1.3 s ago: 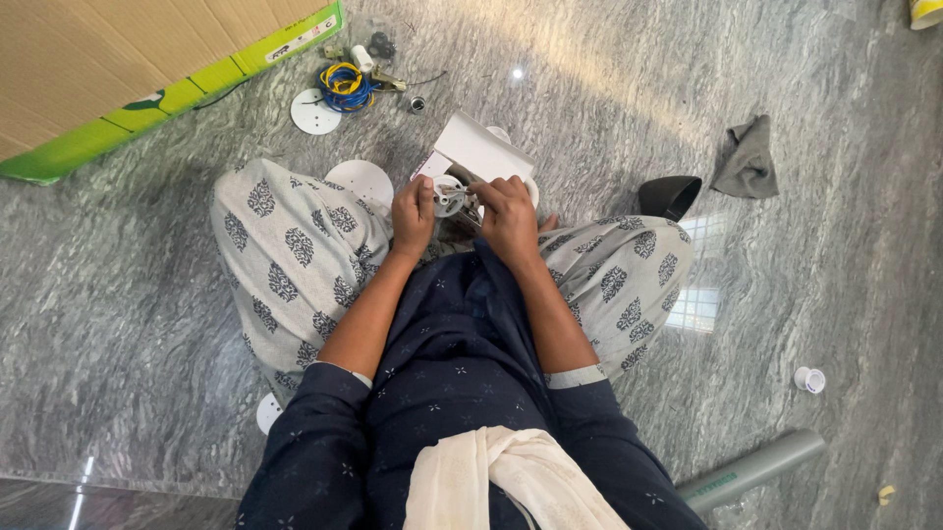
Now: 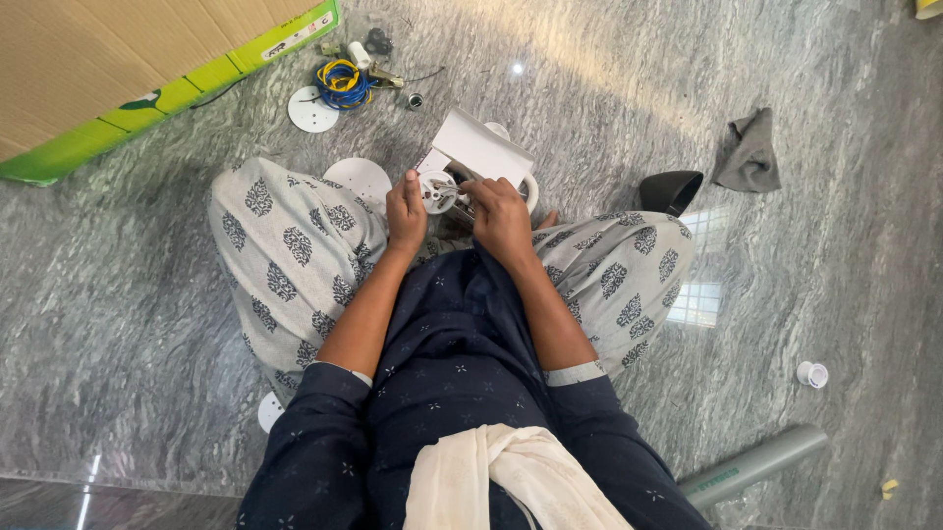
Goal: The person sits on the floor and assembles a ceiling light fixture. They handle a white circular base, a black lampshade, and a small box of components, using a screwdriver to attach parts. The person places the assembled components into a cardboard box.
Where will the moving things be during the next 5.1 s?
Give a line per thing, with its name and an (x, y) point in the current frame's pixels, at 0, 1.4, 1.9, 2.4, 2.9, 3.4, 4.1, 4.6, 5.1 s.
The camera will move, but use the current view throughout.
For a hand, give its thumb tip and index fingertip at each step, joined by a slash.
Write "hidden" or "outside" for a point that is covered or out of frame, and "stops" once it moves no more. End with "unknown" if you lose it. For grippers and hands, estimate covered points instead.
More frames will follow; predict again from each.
small thin screwdriver: (449, 188) (456, 190) (456, 190) (444, 186) (445, 185) (446, 186) (447, 187) (471, 163) (471, 168)
left hand: (411, 174)/(426, 184) (410, 170)/(425, 185) (411, 170)/(423, 186) (396, 168)/(411, 190) (405, 170)/(418, 193) (407, 171)/(419, 190) (412, 173)/(424, 185) (419, 176)/(424, 188) (433, 181)/(432, 193)
right hand: (481, 204)/(463, 188) (465, 200)/(458, 203) (479, 190)/(469, 194) (470, 195)/(461, 184) (468, 194)/(460, 185) (468, 192)/(461, 186) (466, 192)/(460, 191) (476, 183)/(461, 186) (453, 189)/(463, 186)

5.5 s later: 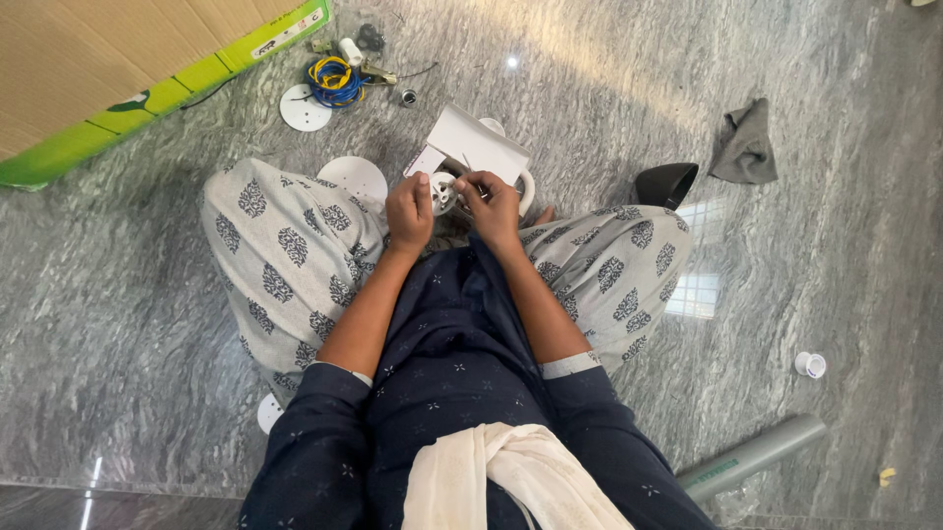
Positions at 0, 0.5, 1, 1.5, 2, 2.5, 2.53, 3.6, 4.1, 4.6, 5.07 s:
white circular ceiling rose base: (441, 193) (440, 192) (448, 190) (464, 179) (451, 176) (454, 175) (454, 175) (452, 177) (441, 167) (450, 174) (478, 154)
small yellowish tape roll: hidden hidden hidden hidden hidden (432, 201) (433, 201) (430, 202) (420, 196) (427, 199) (406, 187)
left hand: (423, 175)/(427, 191) (423, 175)/(426, 190) (443, 183)/(436, 182) (459, 196)/(455, 168) (451, 190)/(447, 156) (457, 195)/(446, 151) (456, 195)/(445, 150) (454, 194)/(445, 164) (454, 188)/(428, 143) (459, 197)/(439, 151) (441, 180)/(416, 147)
right hand: (461, 184)/(461, 182) (453, 189)/(452, 178) (468, 181)/(468, 177) (480, 172)/(482, 172) (471, 183)/(466, 175) (471, 182)/(471, 178) (470, 182)/(470, 178) (467, 181)/(468, 175) (469, 180)/(466, 167) (468, 183)/(469, 178) (492, 166)/(494, 164)

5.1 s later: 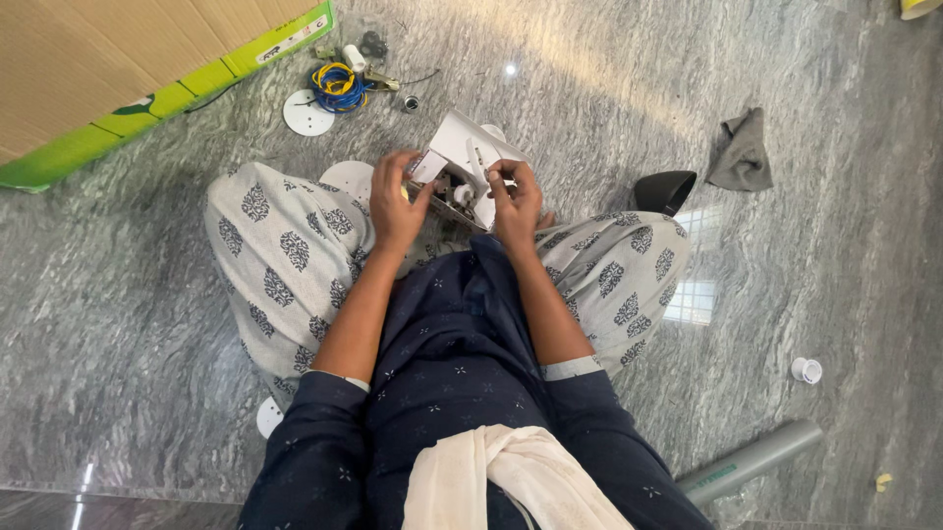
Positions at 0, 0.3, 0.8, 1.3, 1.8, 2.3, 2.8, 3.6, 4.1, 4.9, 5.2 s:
white circular ceiling rose base: (477, 160) (456, 193) (448, 190) stops
small white Santoor box: (466, 177) (466, 177) (461, 179) (465, 175) (465, 175) (465, 175) (465, 175) (465, 175) (465, 175) (434, 186) (451, 186)
small yellowish tape roll: (405, 193) (399, 191) (391, 188) (393, 186) (437, 191) (440, 190) (441, 189) (459, 200) (465, 200) (426, 135) outside
left hand: (440, 186)/(416, 153) (414, 173)/(407, 170) (404, 167)/(396, 164) (386, 170)/(380, 146) (422, 178)/(426, 158) (424, 177)/(423, 178) (420, 170)/(416, 174) (380, 214)/(382, 199) (392, 193)/(394, 167) (433, 192)/(420, 145) (433, 184)/(430, 170)
right hand: (490, 173)/(492, 170) (468, 187)/(467, 177) (473, 185)/(459, 173) (461, 192)/(456, 181) (453, 206)/(446, 188) (457, 201)/(447, 191) (449, 199)/(448, 191) (468, 193)/(463, 181) (485, 186)/(488, 176) (413, 141)/(415, 112) outside

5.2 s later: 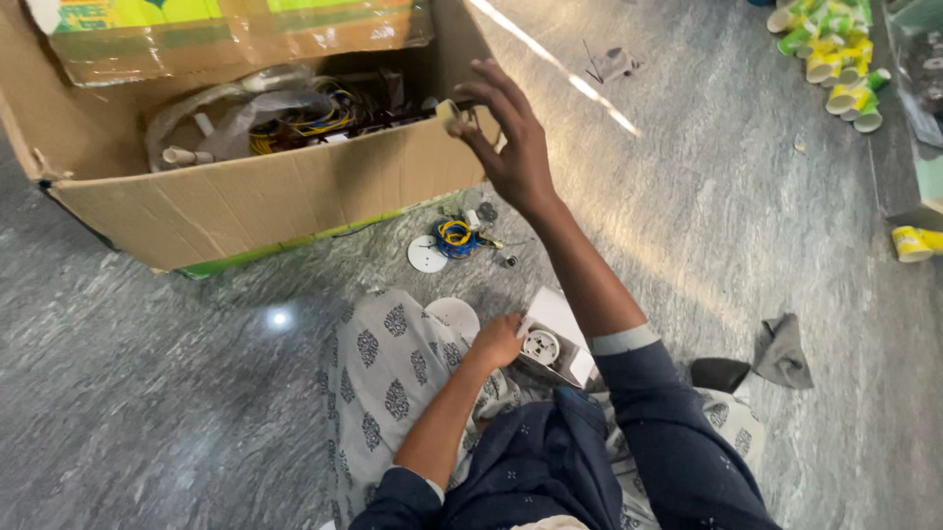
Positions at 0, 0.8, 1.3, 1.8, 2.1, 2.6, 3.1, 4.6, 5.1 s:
small white Santoor box: (554, 340) (556, 342) (570, 333) (584, 318) (583, 327) (602, 344) (599, 337) (442, 48) hidden
left hand: (525, 332)/(522, 319) (520, 337)/(522, 321) (513, 335)/(518, 312) (537, 341)/(522, 302) (520, 323)/(518, 308) (524, 345)/(544, 325) (539, 346)/(550, 323) (397, 79)/(394, 37) (481, 150)/(480, 140)
right hand: (460, 134)/(468, 99) (411, 73)/(404, 62) (612, 302)/(618, 290) (584, 315)/(602, 293) (587, 329)/(596, 305) (588, 358)/(582, 333) (581, 364)/(575, 334) (578, 335)/(580, 325) (574, 333)/(574, 320)

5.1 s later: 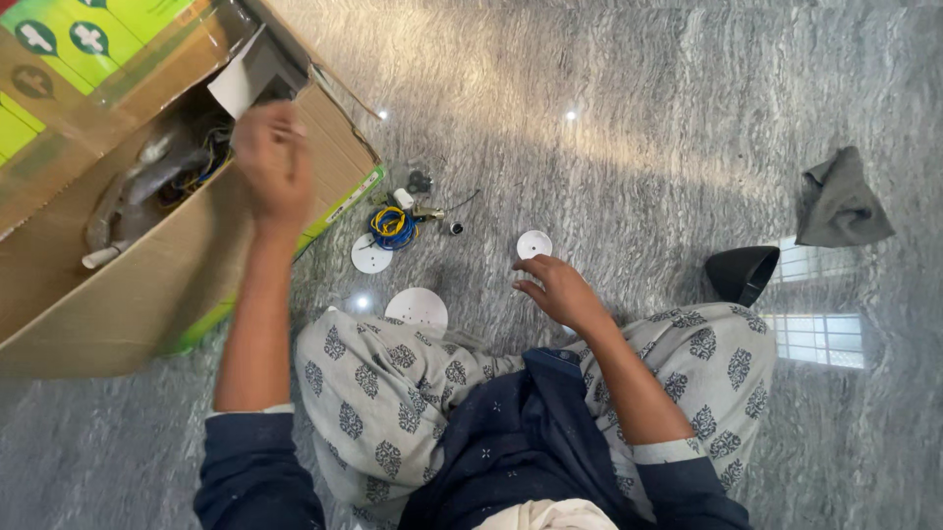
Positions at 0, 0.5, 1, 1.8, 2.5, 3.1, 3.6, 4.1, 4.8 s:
blue wire coil bundle: (392, 228) (412, 246) (497, 273) (496, 293) (228, 132) (216, 169) stops
small yellow wire coil: (389, 221) (404, 240) (445, 247) (445, 247) (445, 247) (452, 239) (425, 210) (348, 183) (228, 142)
white curved pipe: hidden hidden (582, 277) (582, 277) (582, 277) (582, 277) (582, 277) (556, 277) (522, 277)
left hand: (296, 139)/(290, 128) (427, 265)/(411, 245) (480, 283)/(493, 269) (495, 283)/(501, 278) (242, 152)/(240, 144) (462, 254)/(451, 230) (425, 230)/(418, 224) unknown
right hand: (516, 285)/(517, 267) (513, 287)/(513, 274) (506, 279)/(511, 245) (503, 293)/(490, 267) (503, 291)/(503, 273) (503, 291)/(502, 280) (499, 291)/(498, 279) (543, 273)/(550, 255) (524, 274)/(531, 264)

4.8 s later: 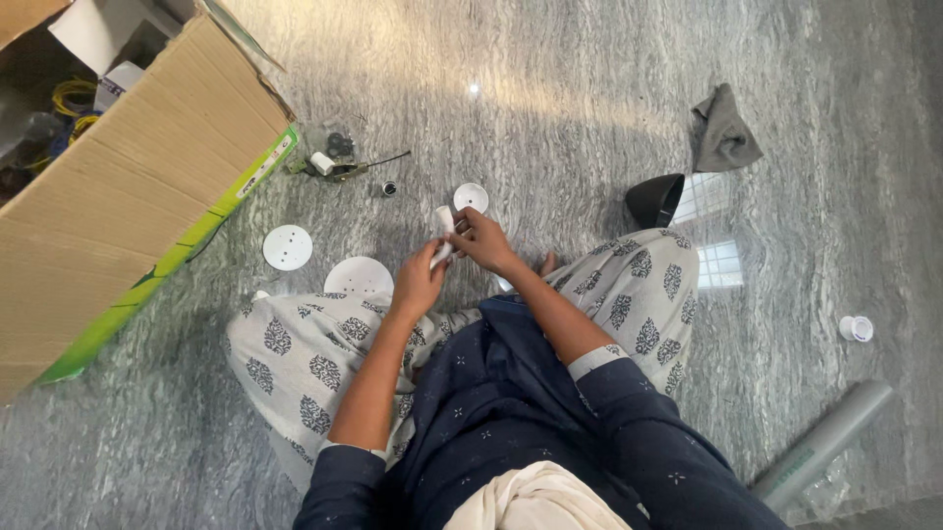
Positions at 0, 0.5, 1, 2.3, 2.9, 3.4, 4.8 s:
white curved pipe: (445, 236) (200, 200) hidden hidden hidden hidden hidden
white round cap: (470, 199) (470, 199) (454, 213) (375, 253) (376, 249) (376, 245) hidden
black lampshade: (654, 200) (654, 200) (654, 200) (660, 204) (409, 233) (456, 223) (390, 255)
left hand: (445, 260)/(440, 239) (232, 218)/(200, 201) (221, 203)/(161, 180) (383, 251)/(363, 223) (410, 251)/(415, 235) (379, 234)/(364, 210) (377, 255)/(366, 223)
right hand: (448, 233)/(453, 222) (438, 253)/(446, 229) (433, 251)/(442, 222) (608, 169)/(623, 179) (437, 260)/(424, 260) (463, 228)/(451, 225) (440, 275)/(427, 245)

